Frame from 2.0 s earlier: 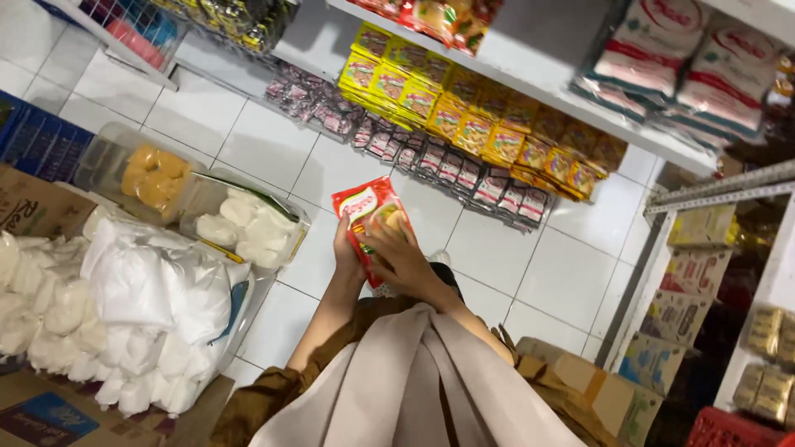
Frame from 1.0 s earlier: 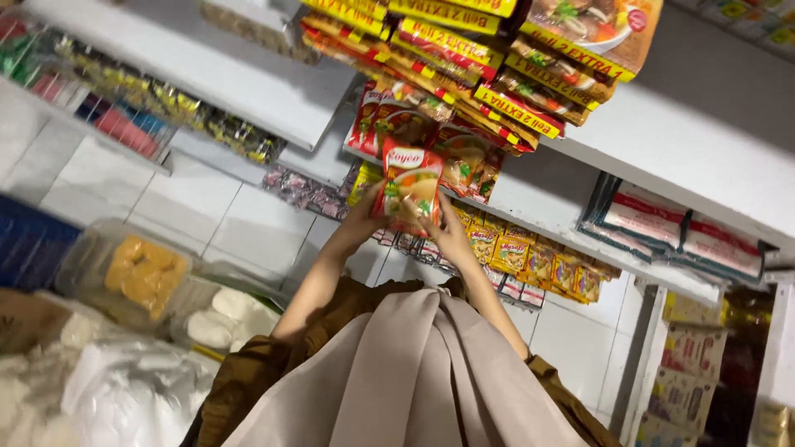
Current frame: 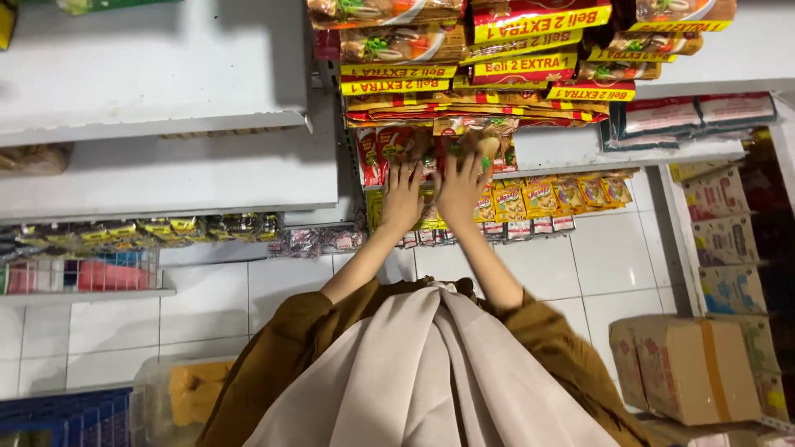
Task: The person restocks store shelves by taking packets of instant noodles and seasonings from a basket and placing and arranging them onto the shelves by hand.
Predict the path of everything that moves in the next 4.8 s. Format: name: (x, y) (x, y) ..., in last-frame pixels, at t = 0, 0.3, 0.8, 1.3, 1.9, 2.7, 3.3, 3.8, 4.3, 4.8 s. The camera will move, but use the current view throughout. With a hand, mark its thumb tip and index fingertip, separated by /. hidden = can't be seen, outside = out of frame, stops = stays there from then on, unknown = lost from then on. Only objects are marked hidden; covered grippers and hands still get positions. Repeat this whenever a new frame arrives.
left hand: (420, 200)/(416, 163) (419, 199)/(419, 160) (414, 205)/(420, 166) (432, 231)/(435, 195) (582, 284)/(598, 250) (770, 387)/(788, 370) outside outside outside outside
right hand: (432, 171)/(445, 146) (437, 168)/(444, 146) (435, 161)/(451, 142) (447, 210)/(467, 183) (594, 280)/(623, 257) (778, 407)/outside outside outside outside outside

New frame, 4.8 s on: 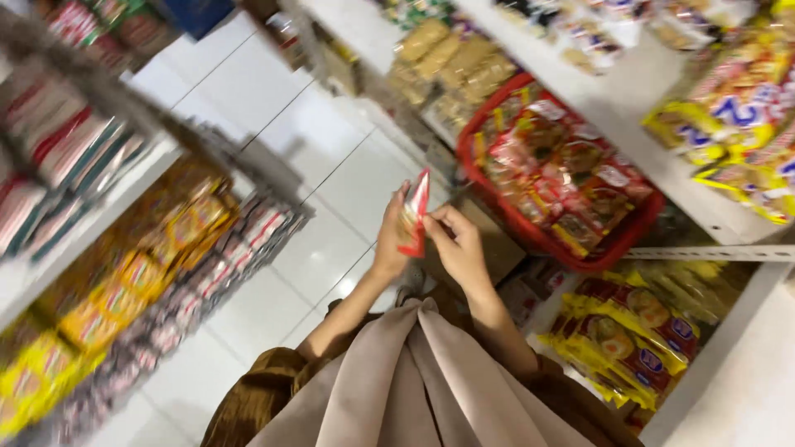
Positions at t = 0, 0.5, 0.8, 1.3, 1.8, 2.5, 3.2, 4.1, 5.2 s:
red Royco seasoning packet: (416, 215) (190, 414) outside outside outside outside outside hidden hidden
left hand: (410, 217)/(392, 182) (182, 399)/(217, 360) outside/(135, 440) outside outside outside outside (264, 417)/(277, 390) (503, 162)/(512, 129)
right hand: (428, 217)/(425, 219) (185, 363)/(168, 328) outside (50, 429)/(55, 427) outside outside outside (288, 413)/(310, 396) (522, 179)/(536, 176)

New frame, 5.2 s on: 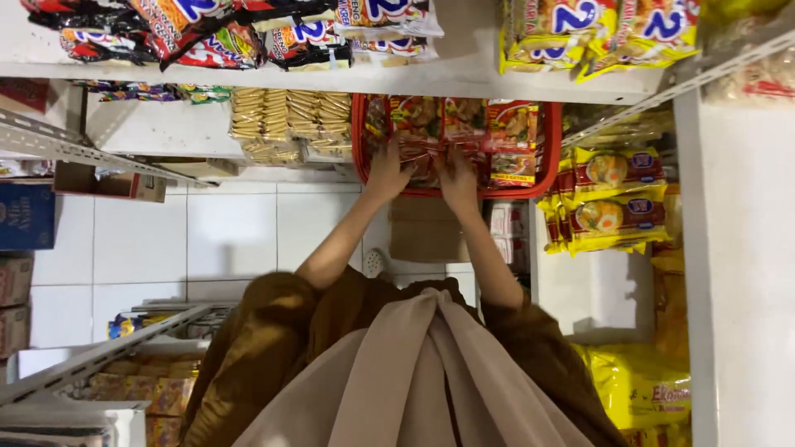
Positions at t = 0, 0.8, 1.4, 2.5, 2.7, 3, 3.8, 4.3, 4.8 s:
red Royco seasoning packet: (420, 140) (402, 186) (386, 423) outside outside outside outside outside outside
left hand: (411, 165)/(394, 132) (398, 211)/(401, 190) (349, 390)/(358, 356) outside outside outside outside outside outside
right hand: (440, 169)/(447, 155) (431, 210)/(431, 185) (411, 428)/(371, 387) outside outside outside outside outside outside

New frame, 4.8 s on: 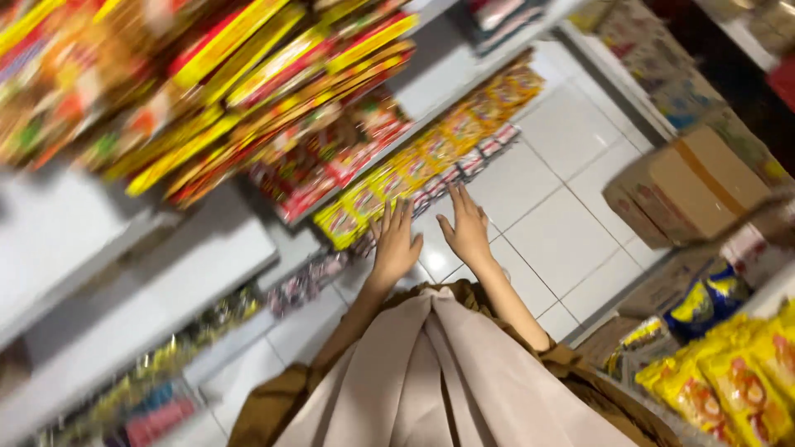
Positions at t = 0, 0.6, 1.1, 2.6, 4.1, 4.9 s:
red Royco seasoning packet: hidden hidden hidden outside (678, 204) (466, 232)
left hand: (422, 237)/(409, 201) (636, 228)/(642, 200) (724, 215)/(730, 193) outside (641, 226)/(653, 189) (453, 250)/(449, 228)
right hand: (438, 218)/(452, 183) (676, 228)/(684, 215) (739, 218)/(748, 205) outside (750, 224)/(689, 210) (488, 222)/(463, 215)

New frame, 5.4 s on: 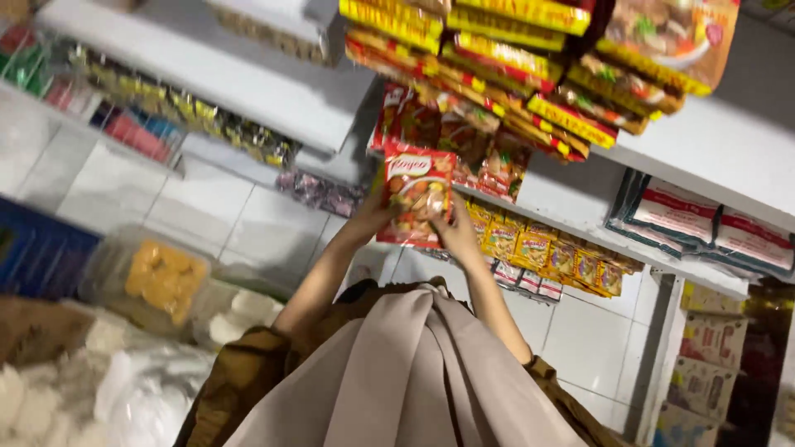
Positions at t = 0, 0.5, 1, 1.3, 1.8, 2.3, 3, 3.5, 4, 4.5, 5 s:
red Royco seasoning packet: (416, 195) (430, 142) (438, 148) (443, 144) (480, 152) stops
left hand: (406, 208)/(406, 174) (429, 145)/(432, 118) (417, 155)/(425, 129) (421, 166)/(430, 137) (442, 208)/(453, 179) (577, 357)/(603, 339) outside outside outside outside outside
right hand: (432, 214)/(448, 188) (441, 150)/(458, 138) (466, 152)/(474, 155) (452, 159)/(469, 149) (472, 216)/(499, 199) (614, 378)/(639, 375) outside outside outside outside outside

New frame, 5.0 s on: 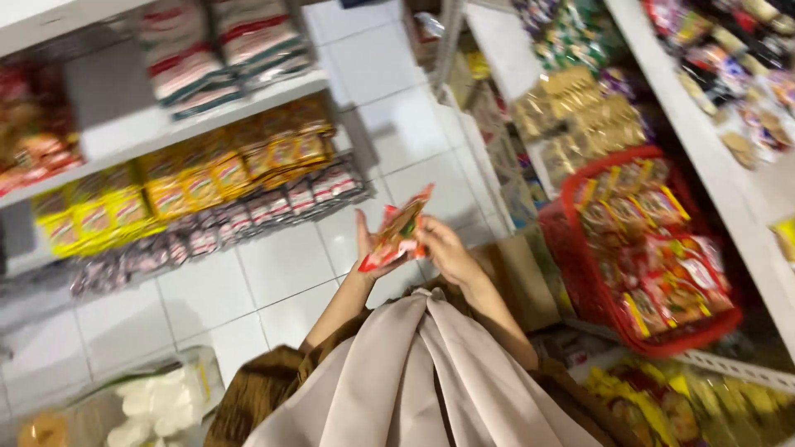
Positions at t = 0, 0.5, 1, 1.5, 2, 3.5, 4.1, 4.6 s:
red Royco seasoning packet: (397, 232) (133, 320) (63, 385) outside outside outside hidden hidden
left hand: (359, 213)/(407, 209) (147, 306)/(168, 280) (76, 374)/(91, 350) outside/(3, 300) outside (95, 199)/(86, 169) (301, 286)/(322, 265) (386, 328)/(408, 323)
right hand: (420, 233)/(411, 229) (232, 319)/(230, 309) (152, 363)/(172, 355) (31, 361)/outside (35, 227)/(36, 215) (133, 221)/(144, 196) (318, 306)/(335, 294) (397, 349)/(414, 344)

